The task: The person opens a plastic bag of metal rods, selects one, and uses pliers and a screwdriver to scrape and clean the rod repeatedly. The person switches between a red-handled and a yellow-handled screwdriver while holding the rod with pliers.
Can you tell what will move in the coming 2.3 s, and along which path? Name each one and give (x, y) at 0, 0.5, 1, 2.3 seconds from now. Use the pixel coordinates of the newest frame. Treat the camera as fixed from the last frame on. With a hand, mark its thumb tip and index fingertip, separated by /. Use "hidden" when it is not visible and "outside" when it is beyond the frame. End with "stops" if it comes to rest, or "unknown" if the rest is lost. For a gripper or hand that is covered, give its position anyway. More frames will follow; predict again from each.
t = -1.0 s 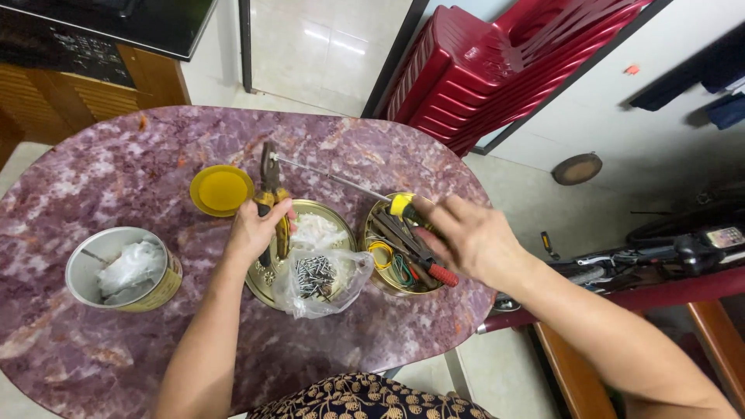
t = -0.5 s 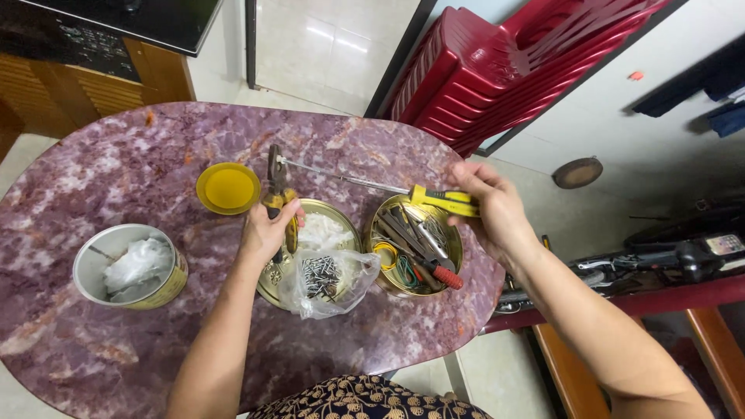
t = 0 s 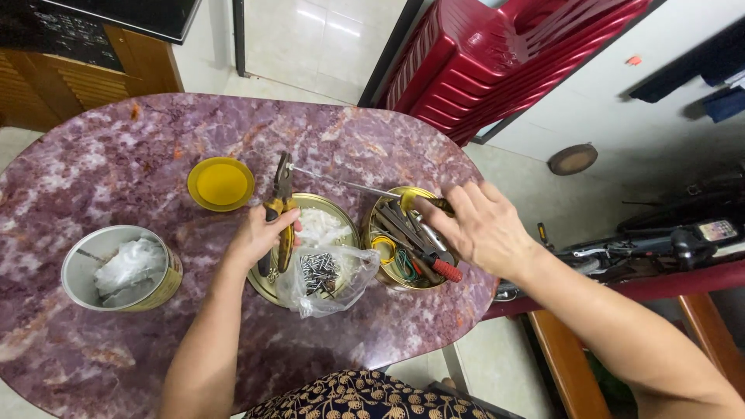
yellow and black pliers: (281, 209) (286, 200) (284, 200) (348, 242)
yellow-handled screwdriver: (393, 197) (393, 176) (399, 168) (452, 214)
small metal rod: (289, 166) (286, 157) (280, 157) (350, 203)
left hand: (305, 216)/(295, 222) (308, 199)/(305, 210) (307, 199)/(312, 211) (366, 241)/(363, 249)
right hand: (429, 220)/(424, 202) (477, 154)/(478, 153) (458, 161)/(464, 166) (507, 223)/(510, 214)

